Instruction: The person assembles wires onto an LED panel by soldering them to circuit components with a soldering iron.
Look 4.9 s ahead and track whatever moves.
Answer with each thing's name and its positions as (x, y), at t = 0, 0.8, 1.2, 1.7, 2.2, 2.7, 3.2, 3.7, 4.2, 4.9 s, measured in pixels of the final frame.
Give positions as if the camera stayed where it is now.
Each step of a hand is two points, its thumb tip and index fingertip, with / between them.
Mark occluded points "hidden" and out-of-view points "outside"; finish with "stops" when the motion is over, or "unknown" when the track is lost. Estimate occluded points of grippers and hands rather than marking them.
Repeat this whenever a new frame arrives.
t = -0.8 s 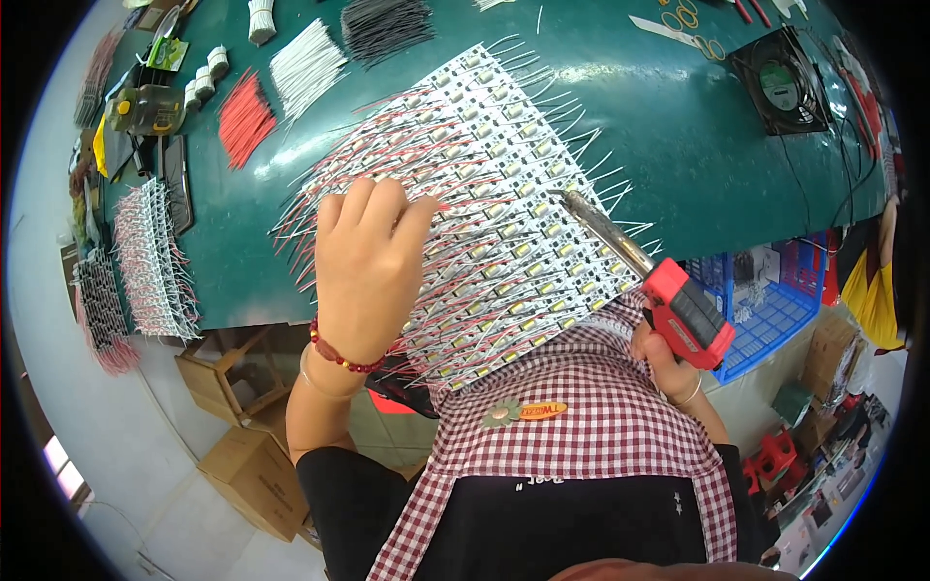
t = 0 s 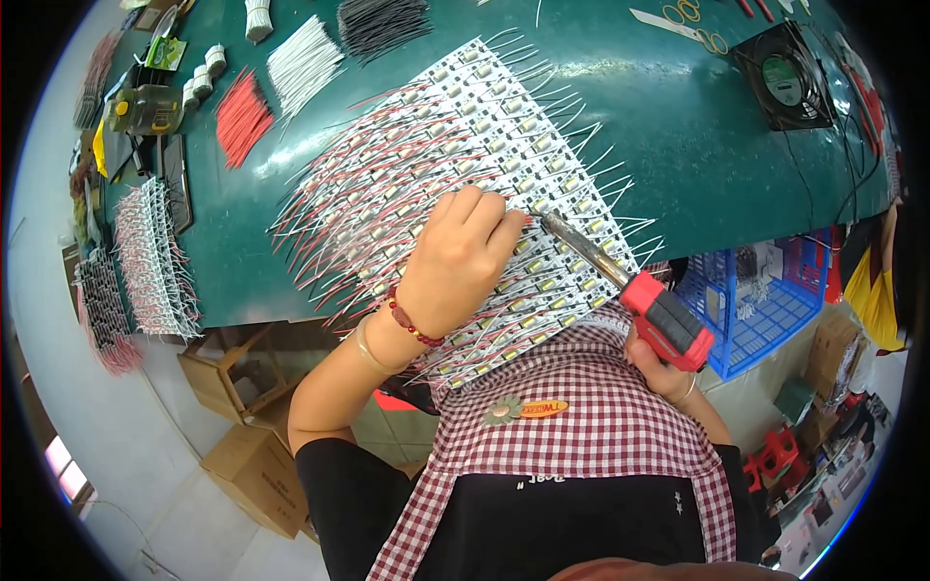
red soldering gun: (652, 306) (664, 307) (674, 303) (702, 274) (698, 265) (713, 237) (667, 231) (652, 239) (657, 234) (650, 236)
small bunch of red wires: (525, 218) (524, 217) (505, 223) (438, 130) (448, 135) (507, 256) (603, 296) (594, 291) stops
left hand: (497, 235)/(522, 216) (503, 238)/(519, 215) (477, 233)/(488, 222) (422, 133)/(417, 132) (430, 136)/(427, 134) (478, 254)/(489, 245) (582, 299)/(594, 283) (577, 297)/(581, 284) (587, 297)/(584, 292) (578, 298)/(574, 294)
right hand: (630, 342)/(631, 344) (629, 349)/(631, 335) (639, 344)/(639, 331) (675, 320)/(668, 278) (672, 311)/(664, 272) (686, 298)/(673, 244) (608, 303)/(626, 241) (594, 307)/(610, 250) (602, 299)/(618, 243) (595, 304)/(610, 248)

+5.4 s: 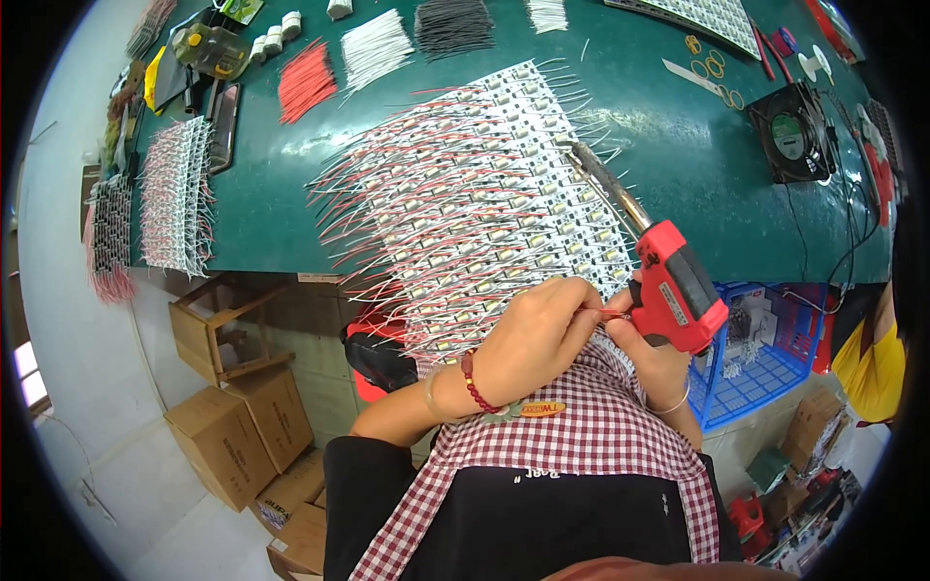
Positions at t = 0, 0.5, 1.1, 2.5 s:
red soldering gun: (668, 267) (656, 277) (663, 267) (666, 339)
small bunch of red wires: (609, 314) (601, 313) (608, 325) (547, 243)
left hand: (593, 314)/(589, 311) (589, 316)/(587, 312) (594, 321)/(596, 317) (521, 257)/(540, 240)
right hand: (606, 326)/(627, 275) (604, 319)/(608, 309) (617, 328)/(630, 278) (635, 376)/(632, 363)

